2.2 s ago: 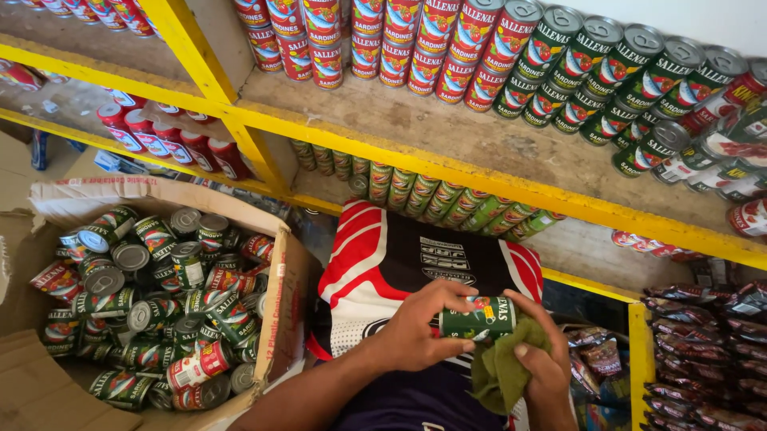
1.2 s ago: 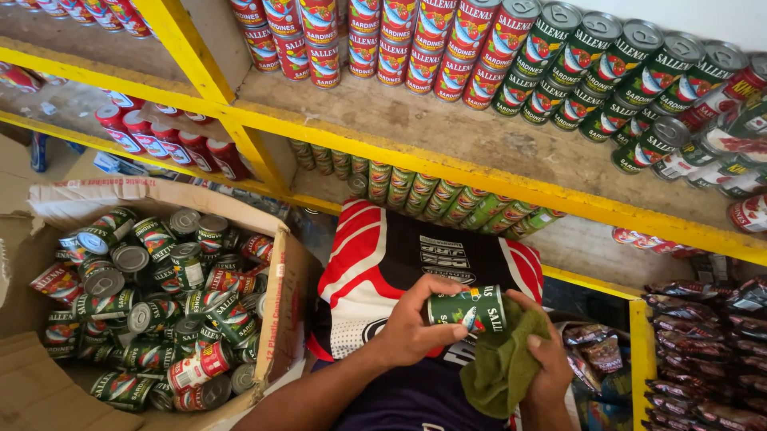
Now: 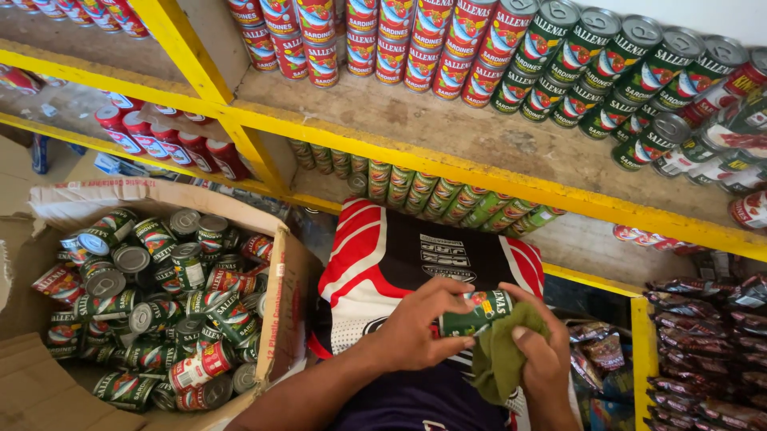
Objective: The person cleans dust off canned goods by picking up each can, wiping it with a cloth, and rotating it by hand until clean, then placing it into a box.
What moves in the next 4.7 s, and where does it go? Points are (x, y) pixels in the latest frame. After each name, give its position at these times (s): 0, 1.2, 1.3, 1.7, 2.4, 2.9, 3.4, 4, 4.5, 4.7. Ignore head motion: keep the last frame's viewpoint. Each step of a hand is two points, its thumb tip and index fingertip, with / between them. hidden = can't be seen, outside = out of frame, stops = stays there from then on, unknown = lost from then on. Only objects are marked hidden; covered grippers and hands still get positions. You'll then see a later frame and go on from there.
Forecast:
olive green cloth: (503, 353) (503, 351) (502, 351) (504, 366) (503, 352) (504, 358) (503, 353) (506, 366) (500, 348) (493, 339)
left hand: (470, 347)/(465, 306) (468, 351)/(471, 316) (467, 349)/(468, 313) (463, 337)/(459, 297) (469, 348)/(469, 311) (469, 349)/(468, 307) (468, 349)/(469, 311) (464, 333)/(459, 295) (457, 315)/(458, 297) (458, 324)/(459, 299)
right hand: (519, 335)/(505, 289) (523, 328)/(506, 289) (521, 327)/(502, 290) (529, 347)/(511, 293) (521, 326)/(499, 288) (519, 335)/(497, 291) (519, 327)/(496, 288) (534, 343)/(510, 283) (512, 338)/(521, 281) (492, 335)/(510, 278)

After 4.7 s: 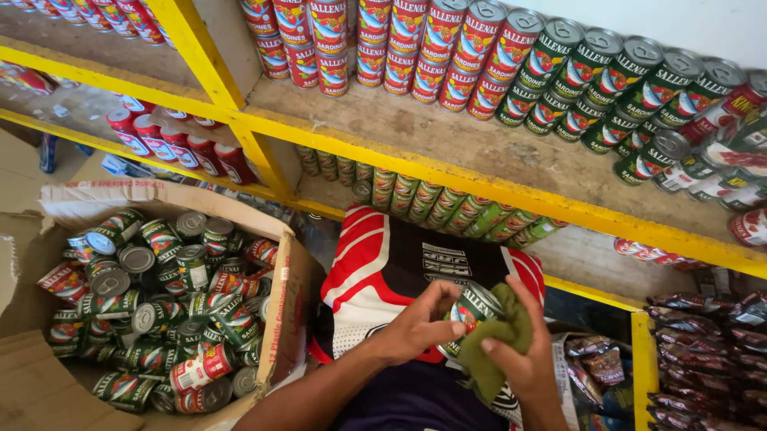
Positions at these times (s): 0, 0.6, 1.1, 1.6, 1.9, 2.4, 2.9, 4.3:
green sardine can: (470, 318) (457, 326) (469, 321) (483, 318) (490, 326) (488, 321) (490, 335) (451, 334)
olive green cloth: (495, 344) (497, 344) (499, 343) (516, 343) (520, 350) (516, 348) (521, 347) (490, 314)
left hand: (460, 328)/(462, 304) (448, 303)/(480, 290) (470, 346)/(466, 269) (470, 350)/(467, 303) (461, 343)/(467, 304) (474, 362)/(471, 305) (467, 331)/(472, 320) (449, 298)/(463, 298)
right hand: (494, 340)/(512, 284) (504, 329)/(492, 287) (500, 333)/(495, 288) (523, 340)/(525, 286) (532, 348)/(527, 290) (519, 347)/(534, 281) (535, 343)/(534, 278) (476, 311)/(513, 272)

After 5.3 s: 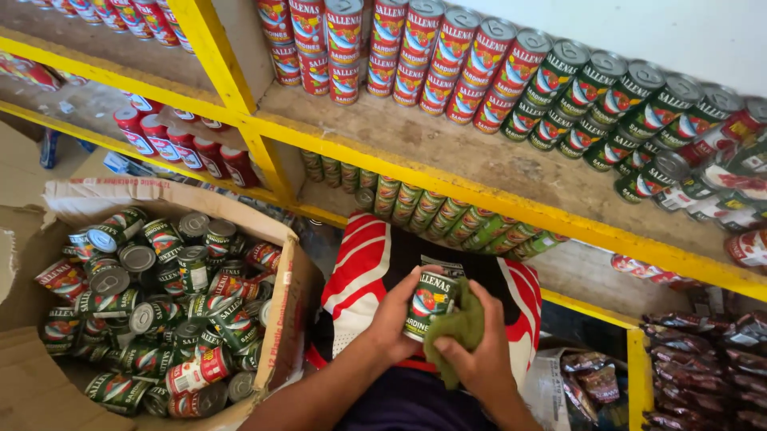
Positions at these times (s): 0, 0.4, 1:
green sardine can: (430, 305) (443, 314) (445, 312)
olive green cloth: (457, 332) (474, 315) (462, 338)
left hand: (419, 268)/(443, 271) (437, 284)/(460, 276) (432, 283)/(454, 279)
right hand: (440, 336)/(476, 280) (464, 315)/(497, 272) (441, 344)/(485, 290)

